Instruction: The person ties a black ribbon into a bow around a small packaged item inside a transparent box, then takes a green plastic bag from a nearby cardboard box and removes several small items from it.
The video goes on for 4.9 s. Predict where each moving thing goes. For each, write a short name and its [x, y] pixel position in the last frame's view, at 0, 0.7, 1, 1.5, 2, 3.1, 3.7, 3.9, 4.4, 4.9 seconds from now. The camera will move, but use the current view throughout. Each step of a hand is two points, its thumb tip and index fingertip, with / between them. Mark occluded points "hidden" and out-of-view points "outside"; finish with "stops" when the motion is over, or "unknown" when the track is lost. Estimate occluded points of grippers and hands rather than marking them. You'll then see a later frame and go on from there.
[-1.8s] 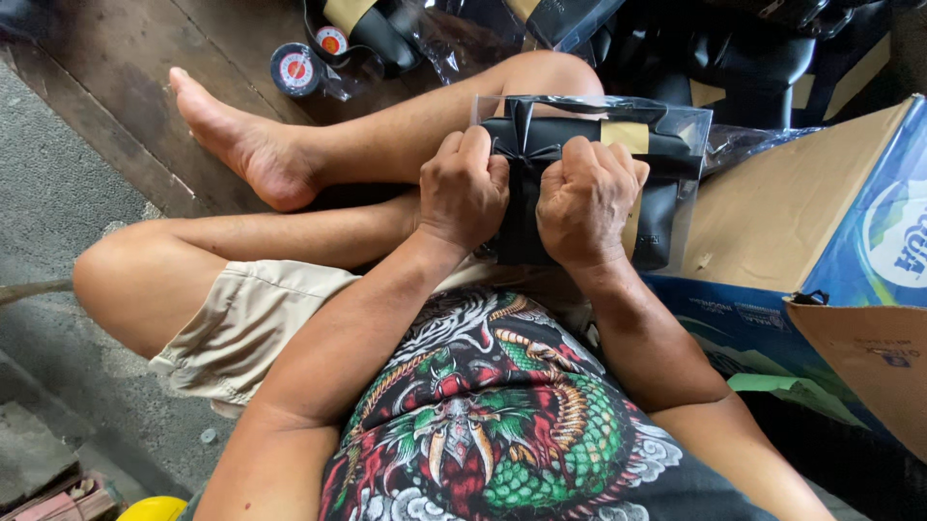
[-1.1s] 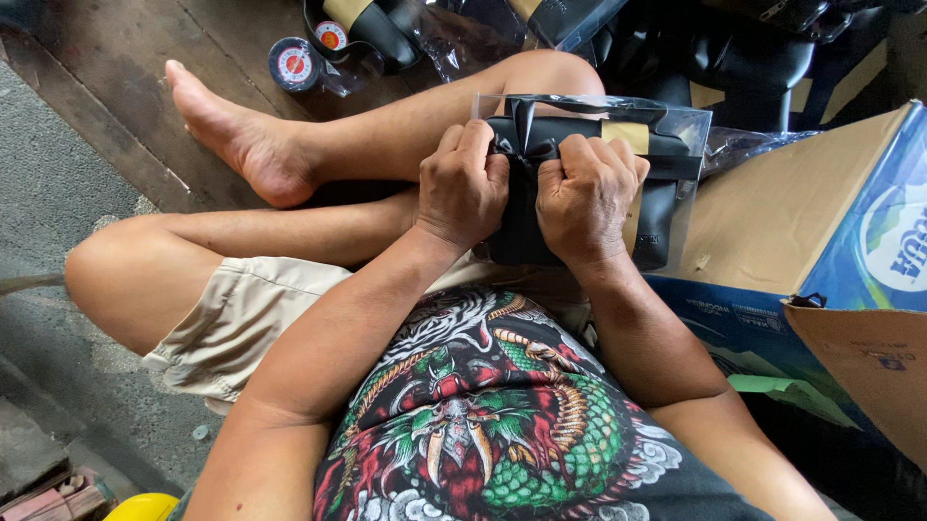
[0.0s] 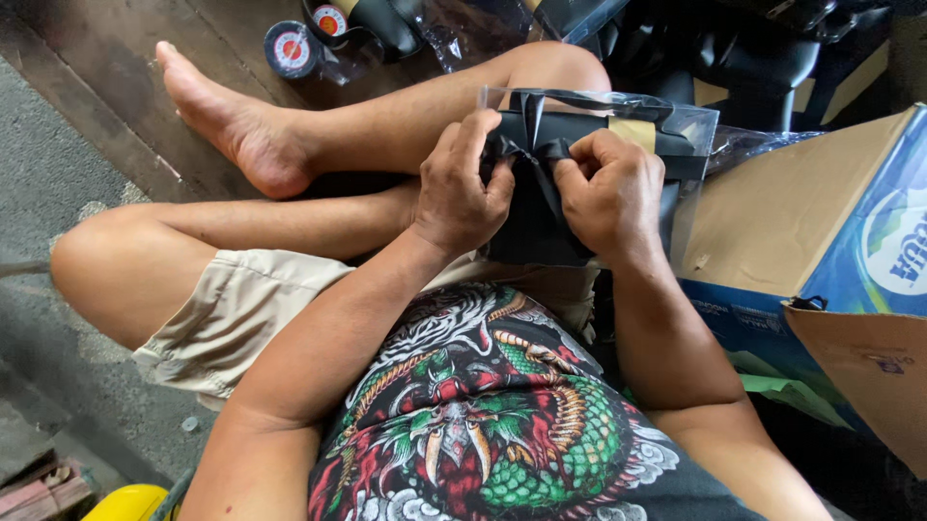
left hand: [507, 158]/[496, 117] [511, 163]/[490, 113] [548, 163]/[470, 76] [542, 162]/[475, 81] [540, 164]/[478, 87] [537, 184]/[480, 94] [504, 172]/[483, 95] [505, 171]/[481, 93] [505, 168]/[479, 86] [504, 184]/[470, 49]
right hand: [569, 165]/[569, 163] [569, 189]/[587, 159] [562, 217]/[556, 187] [579, 159]/[583, 154] [583, 142]/[577, 142] [615, 165]/[627, 143] [580, 135]/[571, 127] [636, 138]/[626, 124] [664, 175]/[670, 152] [657, 177]/[692, 128]

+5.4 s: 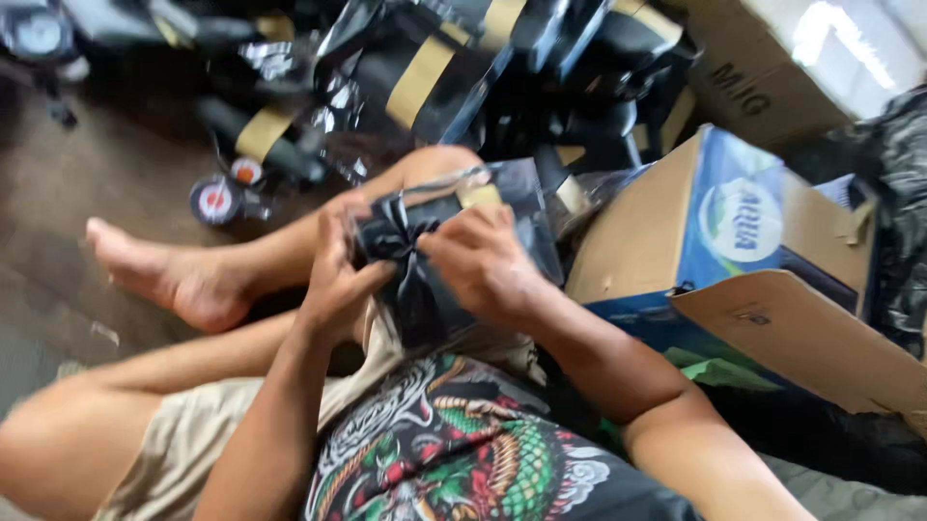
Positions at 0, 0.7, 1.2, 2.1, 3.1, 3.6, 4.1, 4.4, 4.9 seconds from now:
clear gift box with black pouch and ribbon bow: [456, 253] [452, 249] [453, 250] [338, 227] [222, 328] [212, 336] [220, 372] stops
left hand: [395, 265]/[364, 209] [402, 275]/[373, 199] [389, 273]/[354, 199] [214, 302]/[204, 209] [193, 352]/[159, 256] [173, 339]/[169, 270] [182, 350]/[195, 288] [191, 358]/[209, 297] [203, 359]/[219, 304]
right hand: [430, 257]/[417, 246] [401, 240]/[405, 246] [481, 215]/[474, 219] [438, 176]/[421, 133] [297, 245]/[256, 218] [250, 254]/[223, 204] [219, 295]/[205, 288] [217, 300]/[215, 292] [232, 302]/[228, 295]

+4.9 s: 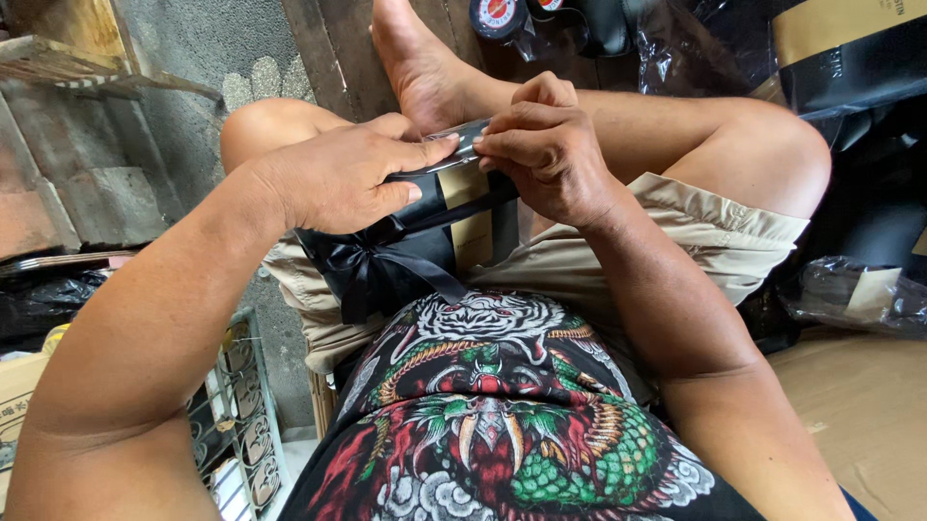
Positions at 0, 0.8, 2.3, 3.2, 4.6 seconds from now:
clear gift box with black pouch and ribbon bow: [420, 224] [415, 227] [418, 219] [386, 191] [377, 125]
left hand: [414, 191]/[456, 142] [418, 187]/[460, 141] [405, 220]/[430, 112] [332, 257]/[318, 168] [172, 185]/[235, 86]
right hand: [474, 163]/[474, 150] [457, 168]/[457, 161] [504, 174]/[513, 66] [504, 194]/[509, 104] [533, 119]/[523, 112]

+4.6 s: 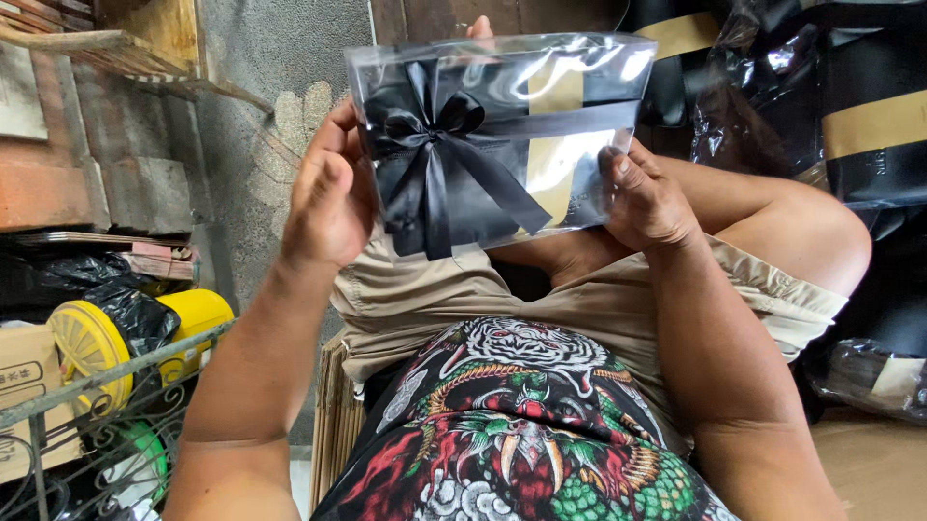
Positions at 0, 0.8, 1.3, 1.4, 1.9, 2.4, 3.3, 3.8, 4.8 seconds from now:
clear gift box with black pouch and ribbon bow: [495, 145] [426, 13] outside outside outside stops
clear gift box with black pouch and loosely knotted ribbon: [873, 123] [873, 123] [873, 123] [873, 123] [873, 123] [873, 123] outside [772, 311] [795, 330]
left hand: [339, 165]/[384, 96] [335, 68]/[334, 38] outside outside outside [583, 115]/[590, 107] [644, 132]/[648, 94] [670, 284]/[695, 223] [743, 237]/[744, 247]
right hand: [615, 163]/[604, 156] [654, 128]/[602, 115] [636, 118]/[589, 107] [630, 114]/[590, 107] [629, 119]/[592, 104] [919, 176]/outside outside [884, 395]/[889, 372] [740, 299]/[765, 302]

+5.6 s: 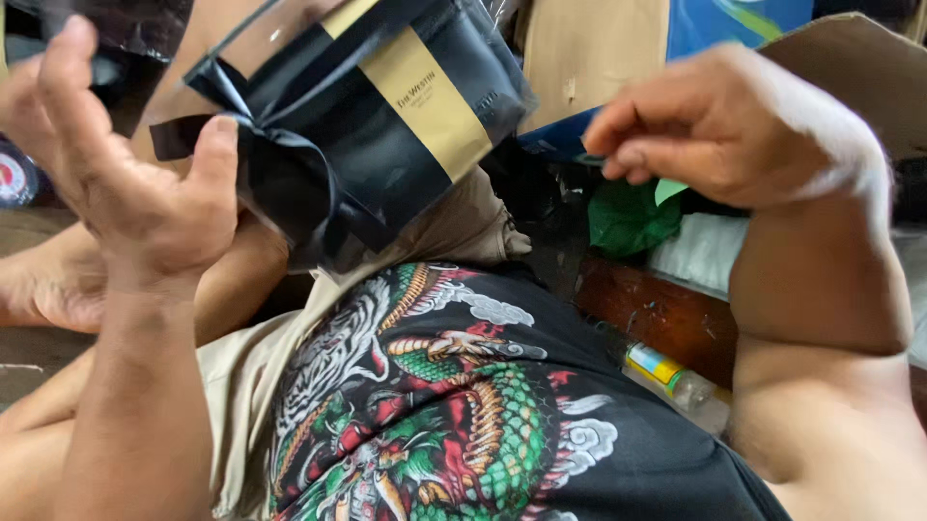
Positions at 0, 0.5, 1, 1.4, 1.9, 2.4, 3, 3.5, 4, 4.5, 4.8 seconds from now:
clear gift box with black pouch and loosely knotted ribbon: [369, 116] [364, 109] [268, 159] [193, 235] [131, 251] stops
green plastic bag: [632, 217] [597, 217] [585, 219] [600, 186] [340, 116] [358, 109] [361, 87] [406, 145] [403, 209] [430, 211] [408, 201]
left hand: [229, 127]/[81, 33] [204, 123]/[152, 89] [90, 185]/[33, 150] [29, 273]/outside [172, 227]/[95, 166] [387, 160]/[382, 142] [380, 166]/[401, 148] [366, 174]/[386, 158] [375, 162]/[393, 148] [362, 177]/[390, 179] [367, 190]/[386, 187]
right hand: [622, 157]/[594, 146] [600, 219]/[606, 218] [602, 215]/[599, 207] [643, 184]/[622, 137] [377, 165]/[349, 86] [416, 171]/[386, 142] [401, 177]/[409, 165] [459, 124]/[467, 131] [417, 172]/[391, 166] [449, 133]/[427, 132] [428, 143]/[407, 122]

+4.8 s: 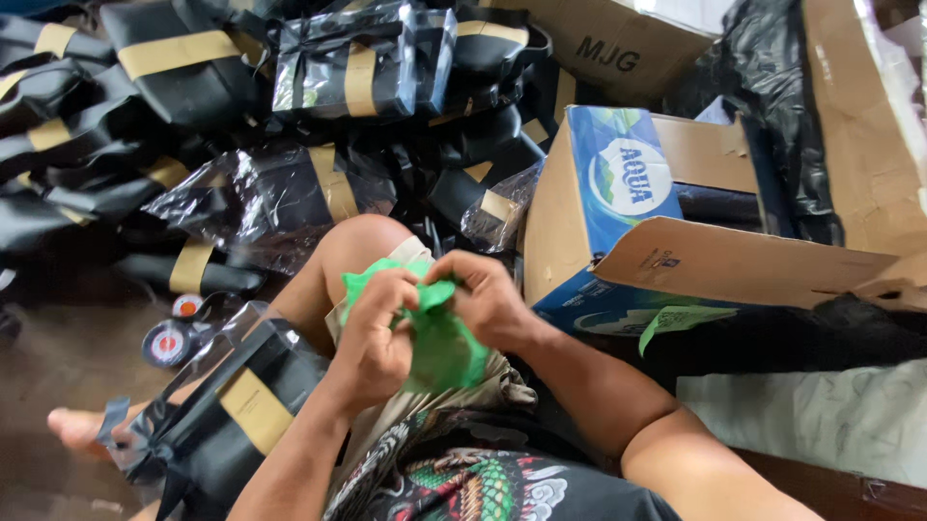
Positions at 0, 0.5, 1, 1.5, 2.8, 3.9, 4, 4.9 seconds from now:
green plastic bag: [427, 330] [438, 318] [442, 308] [445, 294] [494, 296] [512, 330] [518, 335] [510, 332]
left hand: [403, 319]/[414, 311] [437, 325]/[425, 279] [410, 285]/[402, 250] [402, 279]/[416, 267] [429, 299]/[439, 280] [517, 364]/[486, 360] [506, 358]/[492, 352] [500, 329]/[483, 319]
right hand: [436, 291]/[424, 279] [444, 306]/[423, 264] [469, 262]/[465, 242] [482, 235]/[499, 219] [545, 319]/[554, 318] [508, 351]/[524, 339] [513, 341]/[527, 328] [513, 355]/[510, 340]

